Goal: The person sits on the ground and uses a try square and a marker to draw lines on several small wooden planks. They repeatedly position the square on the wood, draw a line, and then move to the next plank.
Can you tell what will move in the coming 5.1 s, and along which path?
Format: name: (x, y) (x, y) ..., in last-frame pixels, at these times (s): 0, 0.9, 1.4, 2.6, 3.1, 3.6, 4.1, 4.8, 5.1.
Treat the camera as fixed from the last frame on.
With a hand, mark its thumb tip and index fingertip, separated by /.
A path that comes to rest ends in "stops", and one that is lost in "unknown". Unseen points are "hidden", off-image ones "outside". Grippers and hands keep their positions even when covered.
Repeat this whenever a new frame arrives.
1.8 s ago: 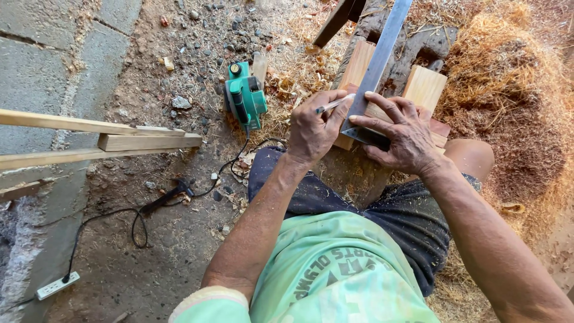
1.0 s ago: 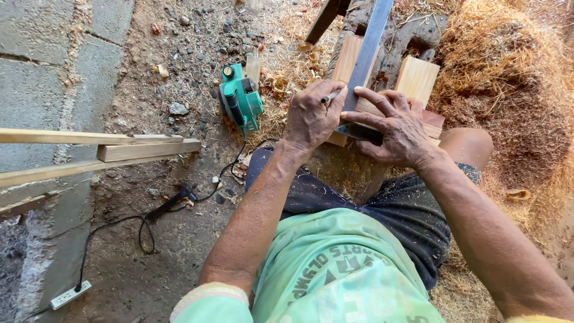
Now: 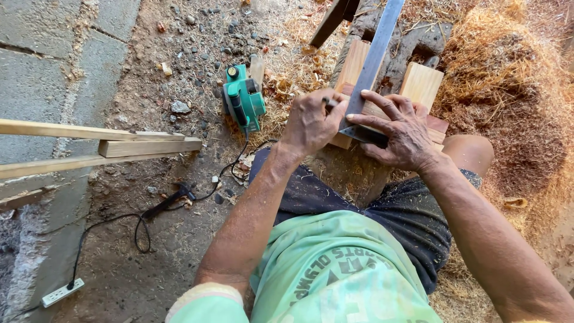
metal try square: (372, 66) (378, 65) (359, 70) (458, 92) (480, 98) (479, 105) (472, 113) (476, 119) (477, 120)
white marker with black cap: (330, 102) (318, 112) hidden (453, 179) (471, 179) stops
left hand: (342, 101)/(342, 102) (323, 116)/(328, 114) (338, 125)/(341, 126) (447, 185)/(460, 164) (445, 167)/(460, 156) (433, 177)/(465, 156) (428, 179)/(460, 150) (434, 179)/(464, 152) (434, 180)/(464, 153)
right hand: (368, 152)/(351, 122) (371, 151)/(355, 121) (364, 161)/(356, 116) (440, 188)/(435, 180) (464, 175)/(460, 172) (457, 171)/(448, 164) (452, 171)/(442, 165) (456, 172)/(445, 167) (456, 173)/(446, 167)

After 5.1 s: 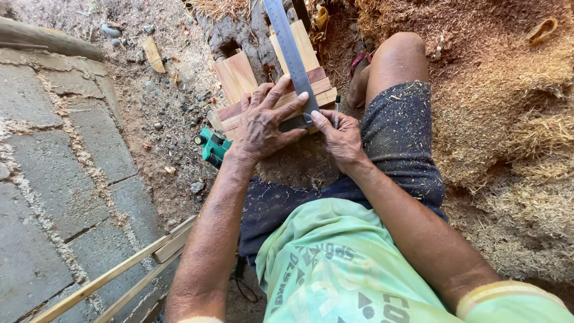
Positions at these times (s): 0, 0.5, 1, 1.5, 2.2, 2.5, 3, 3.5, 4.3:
white marker with black cap: (336, 112) (337, 115) (337, 116) (335, 116) (357, 104) (347, 82) (336, 79) (332, 74) (361, 76)
right hand: (316, 116)/(310, 115) (316, 117)/(310, 117) (316, 119)/(310, 119) (314, 118)/(309, 119) (369, 92)/(350, 89) (344, 78)/(337, 85) (331, 70)/(328, 79) (323, 68)/(322, 76) (359, 67)/(345, 76)

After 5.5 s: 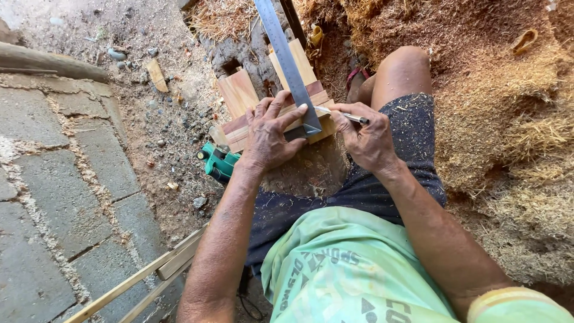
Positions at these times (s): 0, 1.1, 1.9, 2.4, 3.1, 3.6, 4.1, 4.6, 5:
white marker with black cap: (343, 115) (338, 126) (339, 127) (338, 127) (337, 128) (333, 111) (329, 91) (340, 115) (343, 111)
right hand: (335, 114)/(331, 108) (318, 129)/(313, 131) (319, 129)/(313, 129) (319, 130)/(312, 130) (319, 128)/(313, 130) (332, 122)/(326, 124) (325, 87)/(323, 82) (331, 112)/(327, 107) (338, 104)/(335, 106)

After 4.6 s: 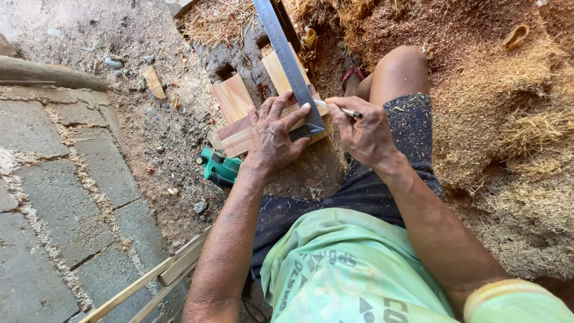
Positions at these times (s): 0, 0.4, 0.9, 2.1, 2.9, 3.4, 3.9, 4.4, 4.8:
metal try square: (290, 68) (291, 66) (297, 68) (181, 186) (218, 201) (218, 197) (223, 199) (213, 191) (218, 193)
white marker with black cap: (341, 109) (344, 105) (321, 40) (278, 175) (278, 174) (282, 191) (239, 39) (263, 100) (280, 77)
pale wooden plank: (281, 128) (281, 128) (281, 128) (264, 141) (250, 159) (224, 185) (195, 51) (160, 93) (160, 93)
pinkish wooden plank: (276, 119) (276, 119) (276, 119) (276, 119) (276, 119) (276, 119) (276, 119) (276, 119) (281, 93)
reddish wooden plank: (269, 110) (269, 110) (269, 110) (269, 110) (269, 110) (269, 110) (269, 110) (269, 110) (235, 97)
left hand: (306, 144)/(307, 108) (308, 142)/(309, 107) (312, 141)/(314, 106) (206, 206)/(197, 213) (244, 215)/(233, 223) (244, 212)/(235, 220) (248, 213)/(238, 220) (237, 207)/(229, 213) (242, 208)/(232, 214)
right hand: (332, 107)/(328, 102) (339, 99)/(336, 101) (318, 37)/(317, 49) (278, 162)/(267, 147) (280, 159)/(266, 149) (278, 172)/(264, 165) (241, 37)/(233, 31) (261, 113)/(257, 85) (280, 100)/(275, 74)

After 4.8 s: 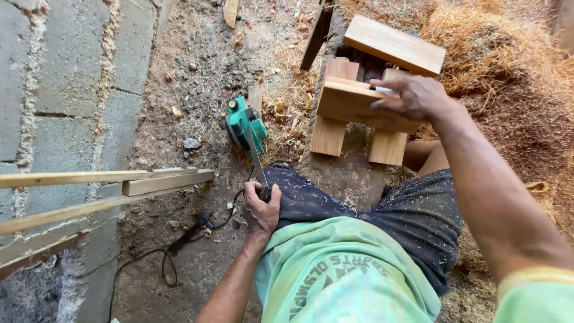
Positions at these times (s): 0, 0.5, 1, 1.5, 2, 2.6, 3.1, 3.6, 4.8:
metal try square: (257, 160) (253, 164) (250, 169) (250, 110) (270, 109) (272, 116) (273, 122) (258, 115) (376, 54)
white marker with black cap: (382, 91) (379, 80) (363, 122) (373, 110) (386, 108) (393, 91) (373, 89) (408, 106) (370, 124)
pinkish wooden plank: (368, 103) (368, 96) (362, 109) (369, 96) (358, 96) (349, 95) (371, 85) (393, 76) (353, 72)
reddish wooden plank: (352, 83) (353, 75) (355, 60) stops
left hand: (276, 186)/(260, 187) (272, 188)/(256, 191) (259, 191)/(254, 195) (240, 165)/(248, 156) (285, 161)/(283, 157) (287, 167)/(285, 164) (286, 169)/(284, 163) (279, 168)/(277, 163) (376, 129)/(371, 126)
right hand: (373, 108)/(373, 85) (368, 104)/(376, 81) (366, 118)/(372, 108) (364, 123)/(370, 104) (390, 127)/(381, 97) (381, 116)/(389, 82) (368, 109)/(372, 67) (404, 84)/(400, 89) (368, 127)/(369, 107)

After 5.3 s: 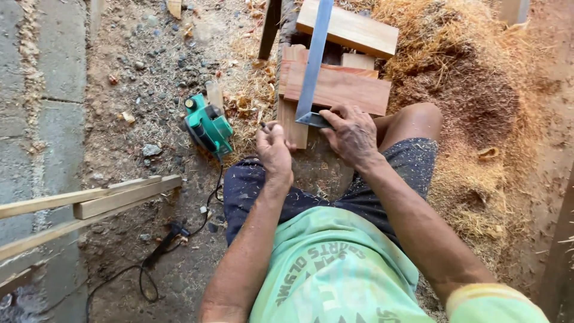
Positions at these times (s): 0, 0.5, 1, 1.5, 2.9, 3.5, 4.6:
metal try square: (313, 68) (323, 71) (330, 71) (331, 73) (329, 72) (338, 71) (337, 72)
white marker with black cap: (266, 128) (298, 127) (308, 126) (308, 122) (306, 123) (280, 130) (304, 116)
left hand: (275, 125)/(278, 125) (319, 117)/(315, 118) (325, 109)/(323, 112) (326, 109)/(326, 111) (326, 110)/(324, 112) (278, 108)/(293, 110) (310, 112)/(311, 118)
right hand: (324, 132)/(323, 112) (338, 140)/(341, 113) (339, 133)/(327, 101) (340, 132)/(328, 105) (340, 133)/(326, 106) (349, 132)/(333, 105) (347, 135)/(331, 107)

